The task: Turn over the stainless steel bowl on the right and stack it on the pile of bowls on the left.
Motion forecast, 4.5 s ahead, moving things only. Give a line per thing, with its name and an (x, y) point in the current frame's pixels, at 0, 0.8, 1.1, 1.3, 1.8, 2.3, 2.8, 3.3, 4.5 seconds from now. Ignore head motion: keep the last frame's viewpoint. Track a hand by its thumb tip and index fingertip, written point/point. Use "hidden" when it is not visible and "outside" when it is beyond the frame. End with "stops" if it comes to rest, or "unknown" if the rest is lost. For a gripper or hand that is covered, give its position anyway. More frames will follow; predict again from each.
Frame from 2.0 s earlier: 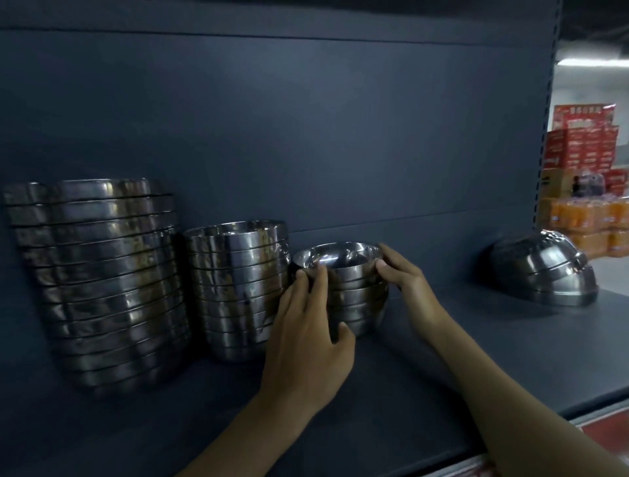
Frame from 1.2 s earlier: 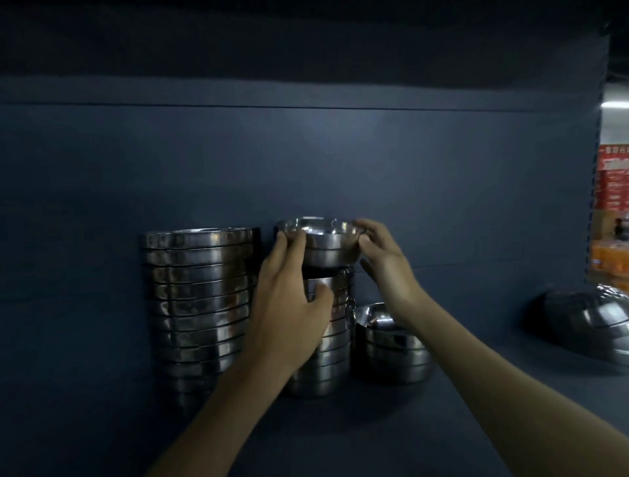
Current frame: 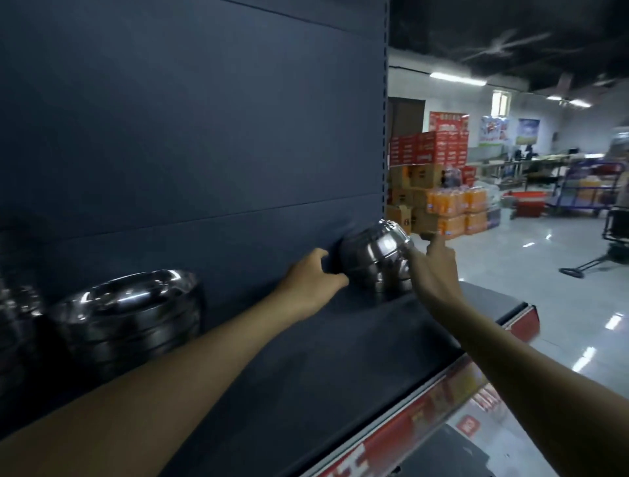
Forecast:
embossed steel bowl with red sticker: (374, 251) (372, 251) (351, 258) (315, 294) (214, 374) (217, 381) (114, 348) outside outside
embossed steel bowl with red sticker: (386, 281) (380, 286) (360, 305) (331, 357) (245, 442) (238, 402) stops
left hand: (346, 277)/(328, 251) (377, 270)/(352, 253) (355, 282)/(334, 259) (324, 330)/(292, 287) (232, 436)/(173, 357) (178, 415)/(184, 381) (68, 409)/(45, 339) outside outside
right hand: (407, 245)/(416, 234) (407, 249)/(396, 264) (390, 265)/(380, 284) (365, 297)/(353, 324) (286, 388)/(276, 375) (291, 386)/(278, 393) (210, 342)/(199, 327) outside outside

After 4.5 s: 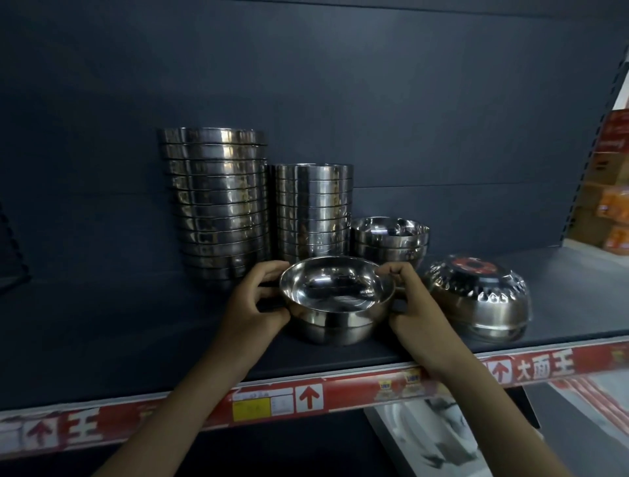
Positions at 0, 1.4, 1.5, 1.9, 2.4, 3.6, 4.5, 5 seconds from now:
embossed steel bowl with red sticker: (337, 298) (376, 141) (392, 135) (422, 180) (406, 200) (401, 217) stops
embossed steel bowl with red sticker: (479, 297) (479, 297) (479, 297) (479, 297) (479, 297) (479, 297) (411, 288) (397, 278)
left hand: (296, 308)/(296, 266) (320, 167)/(321, 155) (345, 165)/(347, 149) (389, 222)/(378, 188) (392, 248)/(369, 207) (416, 268)/(415, 243) (384, 311)/(365, 252) (374, 311)/(354, 246)
right hand: (393, 323)/(373, 280) (423, 144)/(422, 142) (442, 141)/(435, 132) (455, 185)/(435, 174) (430, 216)/(410, 212) (500, 245)/(487, 231) (454, 301)/(452, 261) (439, 298)/(441, 256)

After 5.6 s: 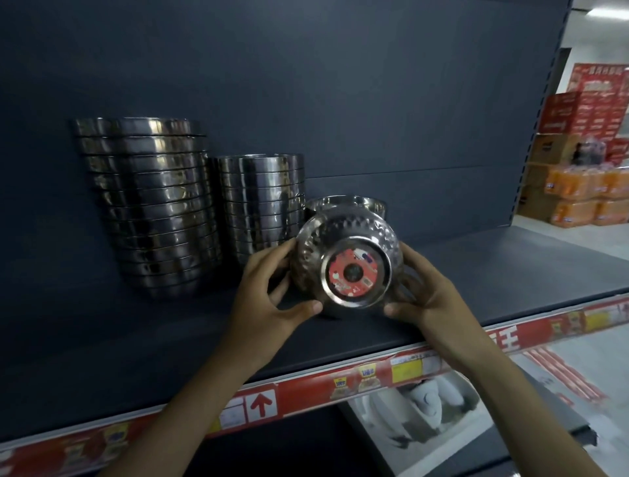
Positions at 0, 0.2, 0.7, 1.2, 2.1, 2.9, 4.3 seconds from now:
embossed steel bowl with red sticker: (347, 260) (359, 270) (357, 279) (357, 289) (358, 286) (372, 174) (349, 204)
left hand: (321, 306)/(302, 241) (327, 312)/(312, 245) (319, 315)/(312, 263) (310, 317)/(309, 288) (325, 307)/(312, 268) (350, 195)/(343, 165) (347, 250)/(318, 206)
right hand: (386, 315)/(388, 247) (385, 307)/(399, 242) (395, 305)/(397, 251) (416, 310)/(403, 272) (417, 300)/(405, 263) (429, 154)/(409, 146) (390, 196)/(363, 203)

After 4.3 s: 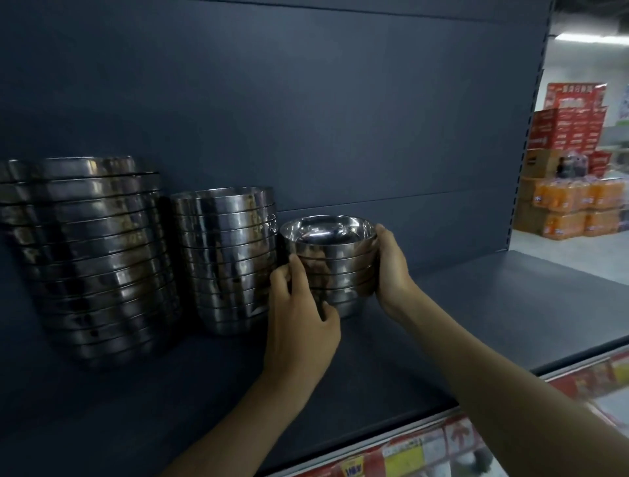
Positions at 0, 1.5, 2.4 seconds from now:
left hand: (327, 296)/(291, 245) (119, 317)/(10, 261) (243, 308)/(239, 339)
right hand: (375, 228)/(345, 237) (313, 293)/(368, 240) (327, 292)/(333, 275)

